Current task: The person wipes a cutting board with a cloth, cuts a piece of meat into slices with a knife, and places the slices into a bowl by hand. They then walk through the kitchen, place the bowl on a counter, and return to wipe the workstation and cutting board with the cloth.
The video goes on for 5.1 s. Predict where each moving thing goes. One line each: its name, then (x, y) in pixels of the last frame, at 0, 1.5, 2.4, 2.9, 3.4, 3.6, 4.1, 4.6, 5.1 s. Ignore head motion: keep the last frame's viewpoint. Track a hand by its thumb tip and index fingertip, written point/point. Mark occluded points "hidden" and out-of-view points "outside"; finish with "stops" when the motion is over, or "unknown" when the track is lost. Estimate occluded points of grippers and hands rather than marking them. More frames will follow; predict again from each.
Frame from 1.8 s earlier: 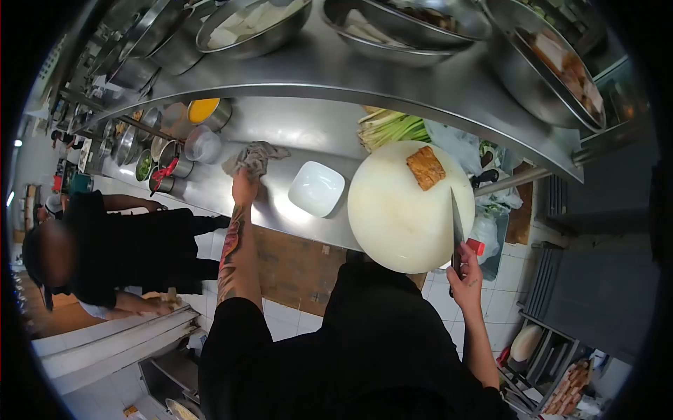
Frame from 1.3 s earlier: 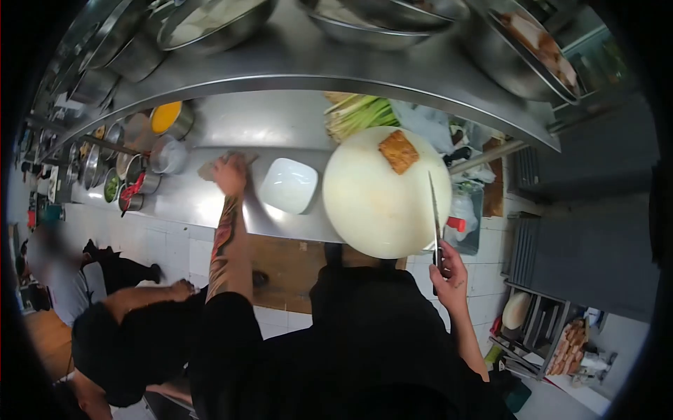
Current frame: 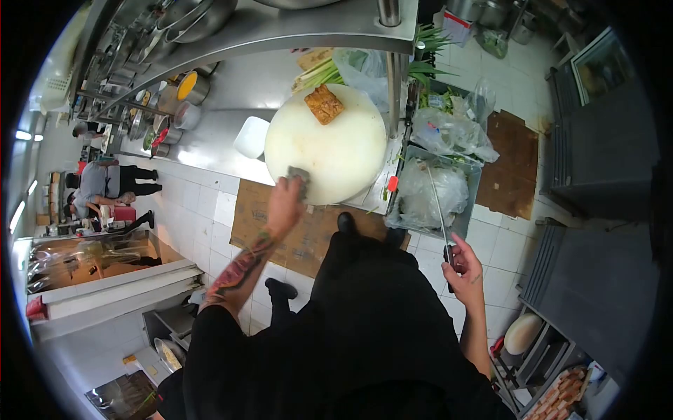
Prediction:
grey cloth: (299, 181) (380, 170) (422, 166) (471, 190) (496, 143) (475, 148) (495, 215) (479, 198) (363, 201)
black-handled kitchen knife: (441, 218) (450, 221) (456, 206) (485, 219) (483, 251) (491, 242) (468, 233) (482, 242) (484, 255)
left hand: (297, 199)/(299, 176) (368, 185)/(380, 162) (406, 162)/(407, 141) (439, 186)/(452, 170) (472, 134)/(468, 124) (448, 140)/(450, 127) (461, 201)/(486, 200) (454, 190)/(473, 180) (360, 199)/(365, 177)
right hand: (443, 264)/(452, 233) (444, 248)/(454, 222) (468, 221)/(462, 209) (494, 241)/(486, 226) (489, 270)/(487, 255) (484, 268)/(495, 268) (460, 258)/(468, 262) (476, 276)/(483, 282) (479, 266)/(495, 252)

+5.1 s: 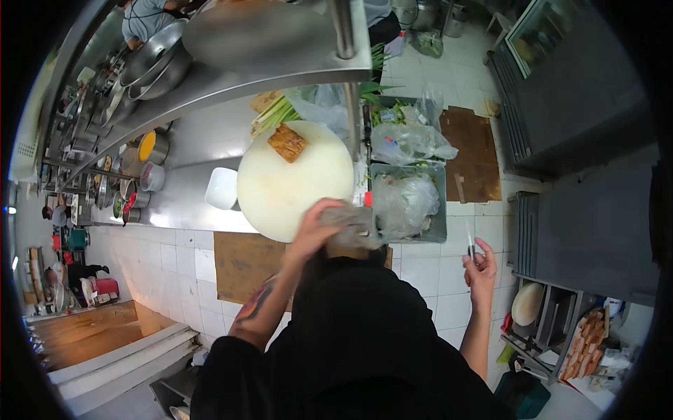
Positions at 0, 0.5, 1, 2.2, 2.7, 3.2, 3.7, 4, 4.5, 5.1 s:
grey cloth: (350, 226) (174, 203) (162, 201) (187, 202) (188, 196) stops
black-handled kitchen knife: (470, 244) (326, 204) (322, 206) (320, 191) (281, 190) (282, 192) (273, 176) (275, 176) (281, 168) (258, 191)
browned block of pork belly: (287, 143) (287, 143) (287, 143) (287, 143) (287, 143) (281, 178) (280, 179) (278, 178) (269, 181) (269, 181)
left hand: (343, 225)/(343, 204) (174, 200)/(171, 196) (258, 160)/(263, 124) (189, 210)/(183, 198) (204, 179)/(194, 166) (276, 182)/(270, 162) (277, 184)/(272, 167) (278, 183)/(273, 166) (234, 178)/(222, 162) (227, 189)/(217, 174)
right hand: (468, 255)/(479, 238) (328, 235)/(336, 216) (322, 232)/(332, 214) (331, 219)/(334, 193) (295, 220)/(300, 196) (296, 225)/(300, 201) (285, 197)/(291, 188) (286, 194)/(293, 189) (291, 187)/(305, 186) (268, 220)/(277, 201)

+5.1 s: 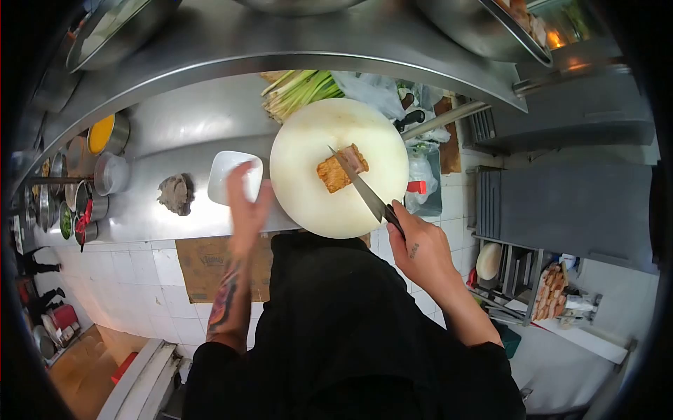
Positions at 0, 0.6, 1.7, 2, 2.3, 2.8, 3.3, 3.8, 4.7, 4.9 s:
black-handled kitchen knife: (365, 190) (342, 164) (352, 197) (374, 190) (371, 190) (351, 203) (353, 205) (347, 198) (323, 162) (325, 165)
left hand: (267, 182)/(251, 162) (336, 179)/(324, 159) (292, 186)/(273, 162) (163, 197)/(156, 195) (210, 190)/(202, 177) (323, 179)/(316, 161) (327, 177)/(317, 160) (329, 185)/(317, 163) (331, 186)/(322, 164) (302, 190)/(282, 168)
right hand: (393, 226)/(397, 202) (366, 189)/(373, 180) (376, 229)/(380, 209) (394, 227)/(398, 205) (396, 231)/(401, 205) (377, 241)/(382, 215) (378, 240)/(382, 214) (373, 233)/(379, 211) (345, 193)/(352, 182) (346, 193)/(354, 180)

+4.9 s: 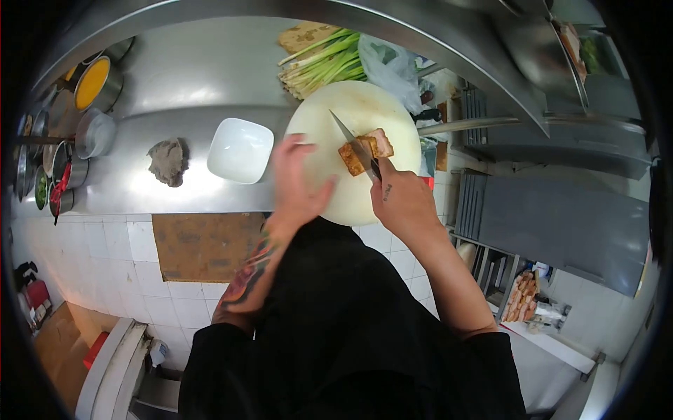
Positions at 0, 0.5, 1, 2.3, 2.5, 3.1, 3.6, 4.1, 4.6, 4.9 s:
black-handled kitchen knife: (357, 149) (357, 149) (355, 148) (366, 169) (355, 151) (379, 182) (394, 193) (423, 187) stops
pork belly slice: hidden hidden hidden hidden hidden (370, 154) (370, 154) (364, 159) (335, 163) (336, 163)
left hand: (327, 172)/(311, 144) (159, 161)/(158, 154) (174, 162)/(170, 155) (351, 175)/(353, 164) (351, 177)/(356, 163) (316, 122)/(349, 119) (218, 165)/(217, 147) (363, 166)/(364, 144) (321, 168)/(343, 167) (359, 180)/(379, 152)
right hand: (378, 181)/(385, 168) (377, 182)/(385, 172) (377, 182)/(385, 171) (382, 202)/(390, 197) (373, 185)/(382, 182) (399, 212)/(404, 201) (411, 219)/(412, 202) (434, 217)/(435, 203) (430, 218)/(430, 206) (429, 217)/(429, 205)

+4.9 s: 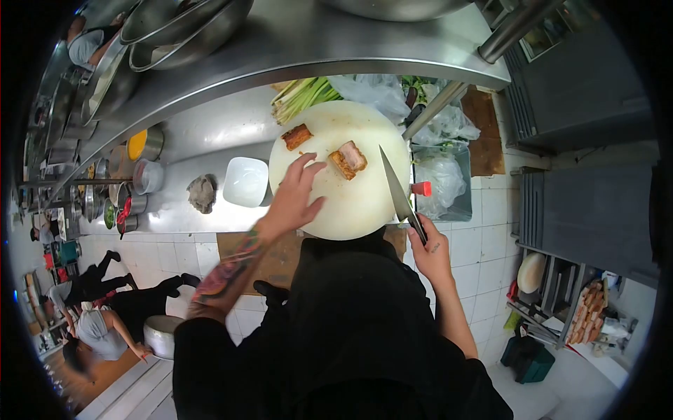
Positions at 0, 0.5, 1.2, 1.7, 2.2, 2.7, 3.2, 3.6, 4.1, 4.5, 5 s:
black-handled kitchen knife: (400, 195) (402, 194) (399, 184) (416, 173) (418, 172) (418, 173) (417, 175) (416, 174) stops
pork belly slice: (343, 164) (340, 197) (337, 198) (335, 205) stops
pork belly slice: (353, 156) (353, 156) (353, 156) (381, 162) stops
left hand: (321, 196)/(329, 167) (333, 203)/(352, 189) (350, 198)/(335, 167) (388, 177)/(374, 140) (385, 165)/(378, 131) (343, 151)/(336, 115) (291, 142)/(279, 114) (302, 187)/(307, 149) (333, 208)/(315, 167) (304, 210)/(294, 184) (208, 197)/(203, 192)
right hand: (411, 227)/(415, 213) (412, 224)/(415, 213) (410, 216)/(415, 203) (433, 198)/(432, 184) (431, 197)/(429, 185) stops

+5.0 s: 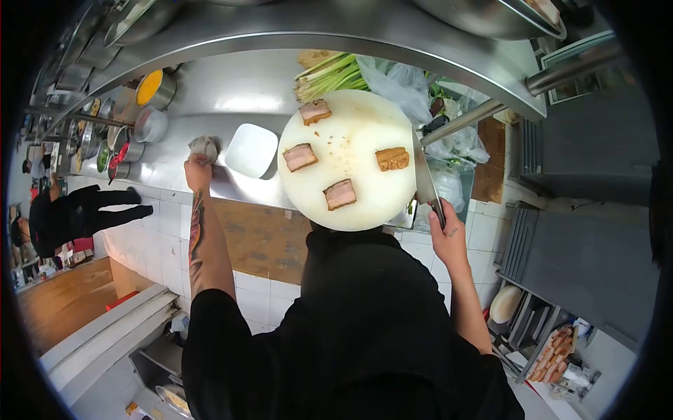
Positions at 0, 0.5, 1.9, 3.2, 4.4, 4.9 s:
black-handled kitchen knife: (425, 178) (427, 180) (393, 145) (388, 146) (392, 152) (427, 173)
left hand: (208, 159)/(204, 152) (357, 204)/(363, 176) (391, 169)/(387, 150) (386, 175)/(380, 154) (381, 177)/(373, 157) (390, 174)/(378, 147)
right hand: (432, 211)/(437, 194) (433, 209)/(437, 196) (412, 174)/(420, 169) (408, 174)/(417, 173) (411, 181)/(419, 176) (445, 201)/(449, 193)

